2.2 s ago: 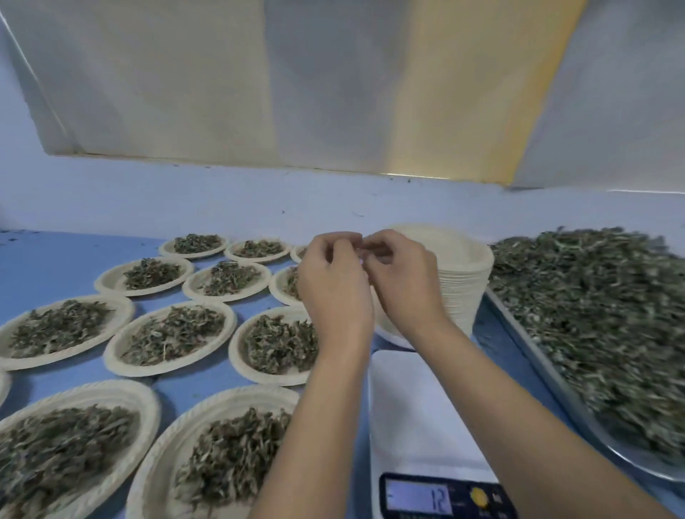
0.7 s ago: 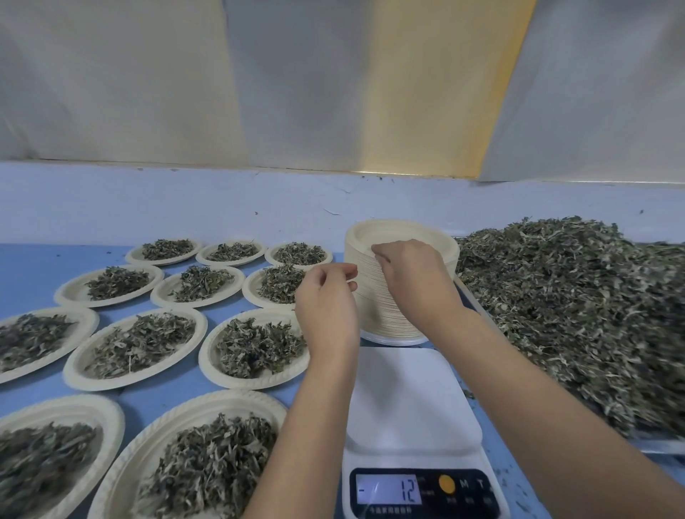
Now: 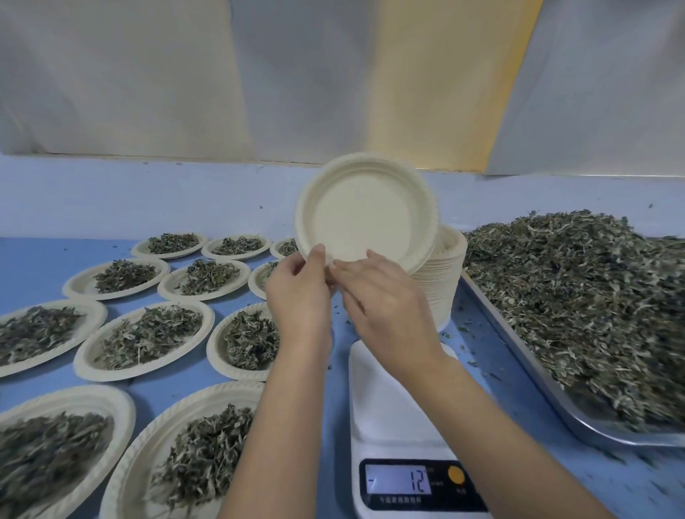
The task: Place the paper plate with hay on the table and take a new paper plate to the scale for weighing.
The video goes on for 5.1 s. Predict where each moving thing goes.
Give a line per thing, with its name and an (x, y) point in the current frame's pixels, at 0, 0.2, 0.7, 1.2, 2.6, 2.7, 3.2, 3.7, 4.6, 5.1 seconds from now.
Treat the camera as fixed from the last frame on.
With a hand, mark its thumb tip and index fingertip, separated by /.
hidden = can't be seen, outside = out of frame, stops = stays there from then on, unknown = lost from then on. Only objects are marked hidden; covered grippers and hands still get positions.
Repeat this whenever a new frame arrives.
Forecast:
beige paper plate: (367, 214) (370, 238) (399, 279) (420, 370) (420, 381) stops
left hand: (319, 246)/(326, 265) (319, 257)/(324, 267) (315, 238)/(316, 277) (349, 351)/(348, 362) (529, 309)/(543, 317) (525, 309)/(539, 317) (527, 312)/(543, 319) (522, 318)/(532, 329) (515, 320)/(528, 327) (510, 322)/(523, 328)
right hand: (350, 283)/(336, 266) (398, 249)/(405, 209) (494, 252)/(464, 246) (464, 327)/(458, 327) (530, 346)/(566, 335) (527, 343)/(561, 326) (538, 327)/(566, 313) (533, 315)/(542, 319) (520, 340)/(530, 331) (566, 326)/(554, 302)

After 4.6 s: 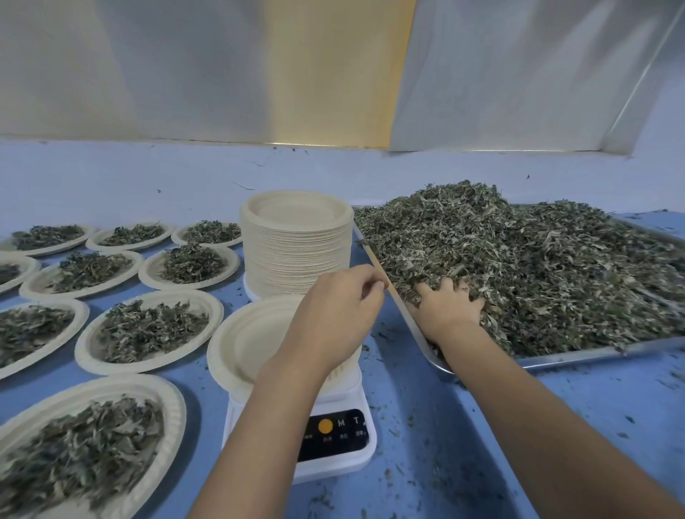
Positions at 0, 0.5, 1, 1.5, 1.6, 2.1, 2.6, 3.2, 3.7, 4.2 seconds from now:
handful of dried green hay: hidden (430, 278) (427, 269) (390, 238) (361, 238) (284, 295) (278, 345) (285, 338) stops
left hand: (378, 280)/(392, 286) (375, 282)/(389, 287) (391, 258)/(394, 264) (347, 240)/(374, 240) (311, 246)/(341, 243) (199, 254)/(235, 249) (192, 254)/(226, 245) (210, 256)/(247, 244) stops
right hand: (407, 300)/(418, 291) (440, 283)/(432, 263) (453, 252)/(443, 244) (398, 228)/(397, 212) (370, 227)/(365, 210) (280, 269)/(266, 266) (261, 309)/(260, 325) (286, 247)/(265, 257) (277, 265)/(260, 275) (295, 261)/(279, 261)

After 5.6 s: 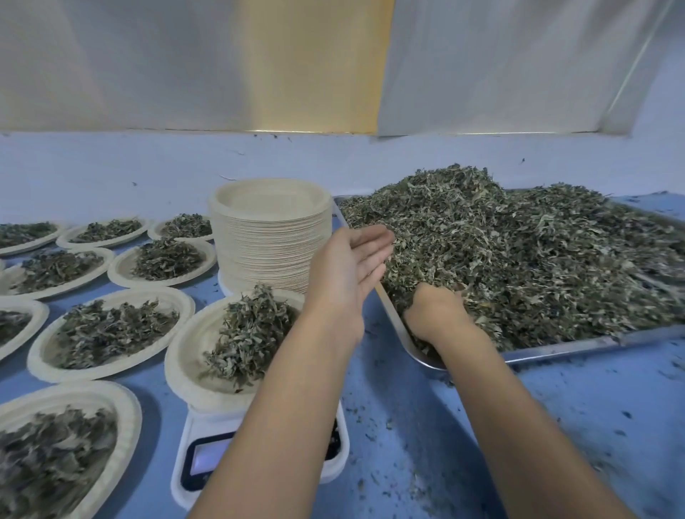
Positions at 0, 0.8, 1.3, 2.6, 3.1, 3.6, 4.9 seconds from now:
small tuft of dried green hay: hidden (421, 307) (414, 267) (233, 251) (243, 271) (226, 246) (332, 230)
left hand: (359, 238)/(390, 230) (355, 248)/(385, 240) (355, 259)/(369, 257) (233, 214)/(241, 214) (240, 224)/(247, 220) (208, 234)/(213, 221) (330, 210)/(336, 202)
right hand: (412, 310)/(419, 304) (417, 299)/(413, 298) (420, 256)/(422, 244) (238, 244)/(230, 229) (231, 248)/(217, 223) (251, 232)/(244, 203) (345, 223)/(330, 205)

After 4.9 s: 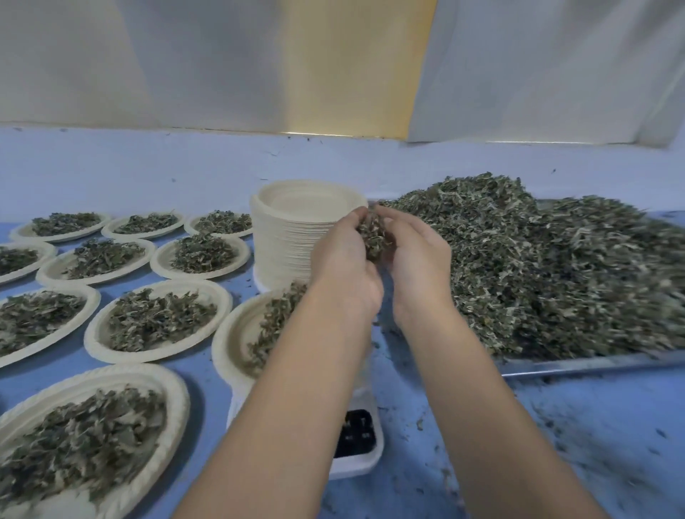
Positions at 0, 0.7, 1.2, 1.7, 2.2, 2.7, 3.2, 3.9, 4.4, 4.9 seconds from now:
beige paper plate: (287, 340) (287, 340) (287, 340) (287, 340) (293, 343) (296, 339) (251, 323) (26, 243) outside outside
handful of dried green hay: (278, 326) (278, 326) (278, 326) (278, 326) (292, 330) (293, 327) (251, 311) (29, 236) outside outside
left hand: (371, 215)/(378, 207) (443, 231)/(466, 252) (408, 229)/(428, 229) (251, 237)/(270, 228) (223, 281)/(240, 264) (235, 292)/(243, 274) (206, 288)/(207, 270) outside outside outside
right hand: (385, 227)/(372, 210) (499, 259)/(485, 246) (430, 245)/(423, 221) (355, 247)/(332, 244) (352, 283)/(333, 273) (351, 284)/(332, 272) (314, 271)/(298, 255) (107, 250)/(101, 253) (44, 235)/(34, 236) (2, 240)/outside

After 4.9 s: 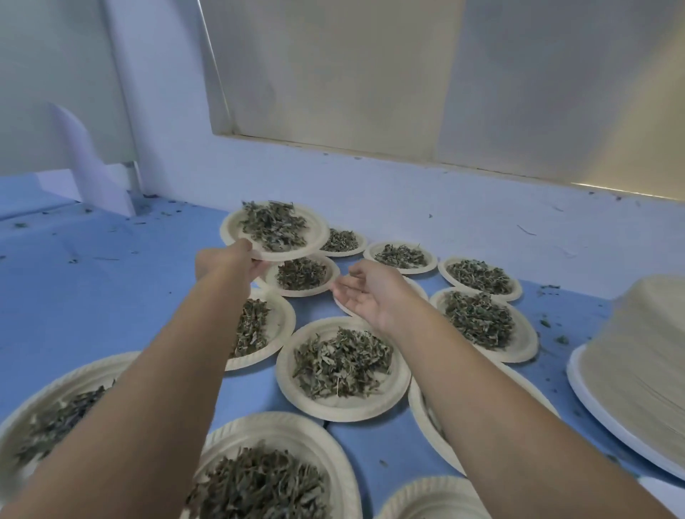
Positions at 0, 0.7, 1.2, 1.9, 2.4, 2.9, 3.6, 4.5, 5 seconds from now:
beige paper plate: (672, 305) (672, 305) (672, 305) (672, 305) (672, 305) outside outside outside outside
right hand: (346, 272)/(344, 272) (322, 240)/(317, 234) (320, 236)/(315, 226) (362, 258)/(353, 243) (646, 306)/(634, 303) outside outside outside outside

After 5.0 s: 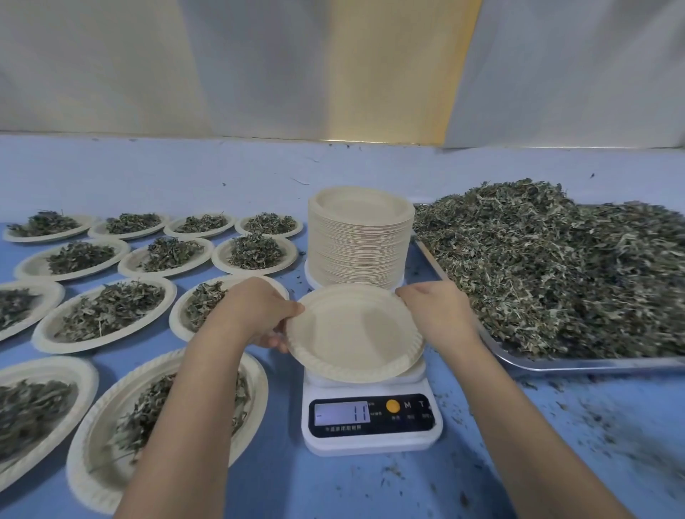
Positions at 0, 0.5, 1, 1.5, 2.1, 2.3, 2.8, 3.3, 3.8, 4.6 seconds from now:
handful of dried green hay: hidden hidden hidden (488, 297) (501, 301) (500, 282) (393, 261) (349, 328) (357, 324) (357, 324)
left hand: (299, 308)/(288, 327) (296, 272)/(286, 297) (450, 260)/(449, 278) (467, 272)/(477, 287) (466, 273)/(472, 279) (451, 269)/(467, 273) (320, 231)/(343, 228) (296, 233)/(324, 228) (314, 238)/(336, 232) (340, 237)/(367, 237)
right hand: (404, 292)/(427, 310) (423, 277)/(417, 291) (469, 305)/(504, 282) (480, 307)/(483, 293) (511, 278)/(509, 279) (508, 260)/(502, 260) (384, 244)/(382, 239) (329, 290)/(327, 302) (370, 235)/(350, 238) (367, 233)/(353, 223)

